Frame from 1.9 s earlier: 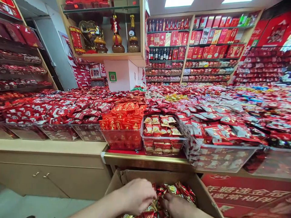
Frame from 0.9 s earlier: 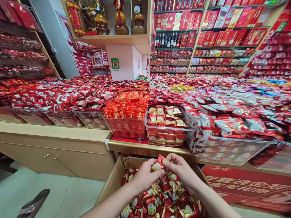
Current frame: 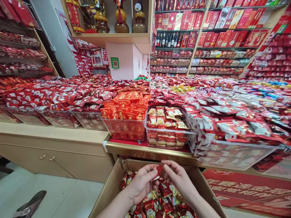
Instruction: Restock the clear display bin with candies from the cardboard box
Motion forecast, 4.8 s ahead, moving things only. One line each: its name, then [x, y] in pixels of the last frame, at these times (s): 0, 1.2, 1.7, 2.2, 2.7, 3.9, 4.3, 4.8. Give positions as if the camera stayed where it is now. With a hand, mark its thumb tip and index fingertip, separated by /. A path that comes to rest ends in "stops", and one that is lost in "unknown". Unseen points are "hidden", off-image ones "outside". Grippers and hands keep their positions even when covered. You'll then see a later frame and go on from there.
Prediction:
red and gold candy packet: [159, 171] [152, 173] [166, 114] hidden hidden hidden hidden hidden
left hand: [158, 171]/[160, 168] [149, 163]/[150, 170] [152, 169]/[151, 173] [153, 177]/[152, 177] [154, 181]/[152, 181] [149, 200]/[150, 196] unknown
right hand: [165, 167]/[162, 166] [161, 180]/[155, 178] [170, 118]/[172, 119] [168, 120]/[168, 120] [168, 114]/[166, 113] [149, 158]/[147, 160] [164, 202]/[159, 197] [155, 174]/[154, 178]

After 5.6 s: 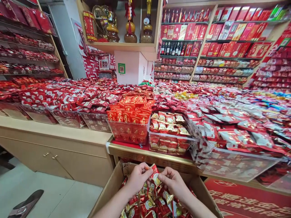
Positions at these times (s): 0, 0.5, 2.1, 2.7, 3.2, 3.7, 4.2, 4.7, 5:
red and gold candy packet: [156, 175] [166, 124] hidden hidden hidden hidden hidden hidden hidden
red and gold candy packet: hidden hidden hidden hidden hidden [154, 176] [153, 175] [155, 171] [154, 170]
left hand: [154, 169]/[151, 173] [146, 163]/[148, 168] [153, 195]/[156, 189] [150, 208]/[150, 207] unknown
right hand: [159, 174]/[163, 178] [168, 130]/[173, 129] [156, 122]/[155, 123] [158, 199]/[158, 200] unknown

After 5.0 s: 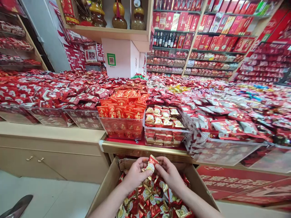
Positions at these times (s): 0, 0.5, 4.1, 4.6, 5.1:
red and gold candy packet: [151, 165] [169, 152] hidden hidden hidden
left hand: [154, 172]/[151, 160] [166, 147]/[169, 141] [163, 118]/[155, 110] [164, 117]/[159, 109] [164, 116]/[159, 109]
right hand: [157, 166]/[155, 163] [176, 161]/[170, 157] [161, 115]/[158, 114] [164, 115]/[162, 114] [162, 112]/[158, 108]

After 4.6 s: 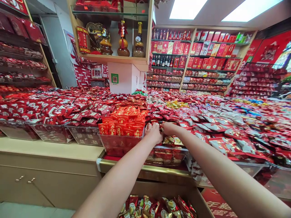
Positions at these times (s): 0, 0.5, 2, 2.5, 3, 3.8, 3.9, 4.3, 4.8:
red and gold candy packet: hidden hidden hidden hidden hidden [157, 186] [155, 192] [155, 197] [153, 192]
left hand: [164, 134]/[159, 125] [164, 133]/[159, 126] [163, 126]/[166, 122] outside outside/[158, 213] [154, 193]/[156, 189] [151, 189]/[154, 187] [151, 188]/[159, 195] [155, 197]/[156, 196]
right hand: [164, 132]/[162, 130] [162, 128]/[158, 124] [166, 188]/[158, 190] unknown

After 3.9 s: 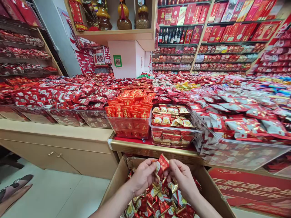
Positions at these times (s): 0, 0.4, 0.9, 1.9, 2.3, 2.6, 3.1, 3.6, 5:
left hand: [158, 163]/[160, 162] [158, 163]/[165, 168] [162, 170]/[162, 169] [160, 182]/[160, 179] [159, 184]/[161, 181] [158, 186]/[161, 183] [158, 187]/[162, 185] [156, 189]/[159, 186] [153, 194]/[155, 188]
right hand: [169, 161]/[164, 163] [166, 162]/[167, 166] [162, 165]/[164, 168] [155, 105]/[158, 106] [155, 106]/[158, 108] [154, 110]/[154, 108] [175, 124]/[176, 119] [175, 122]/[173, 118] [177, 121]/[176, 125]

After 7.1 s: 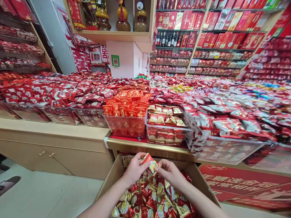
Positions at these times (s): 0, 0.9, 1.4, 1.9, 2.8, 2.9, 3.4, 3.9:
red and gold candy packet: [151, 163] [150, 112] [149, 118] hidden hidden hidden hidden hidden
red and gold candy packet: hidden hidden hidden hidden [152, 168] [152, 170] [155, 173] [162, 143]
left hand: [152, 162]/[149, 157] [149, 168]/[149, 167] [149, 180]/[152, 177] [143, 214]/[142, 209] [156, 169]/[156, 164] [157, 170]/[156, 161] [158, 173]/[155, 156] [149, 162]/[154, 166]
right hand: [155, 170]/[158, 169] [154, 115]/[153, 116] [154, 122]/[154, 122] [165, 204]/[157, 196] [160, 172]/[159, 171] [159, 167]/[158, 165] [159, 165]/[161, 173] [166, 138]/[165, 141]

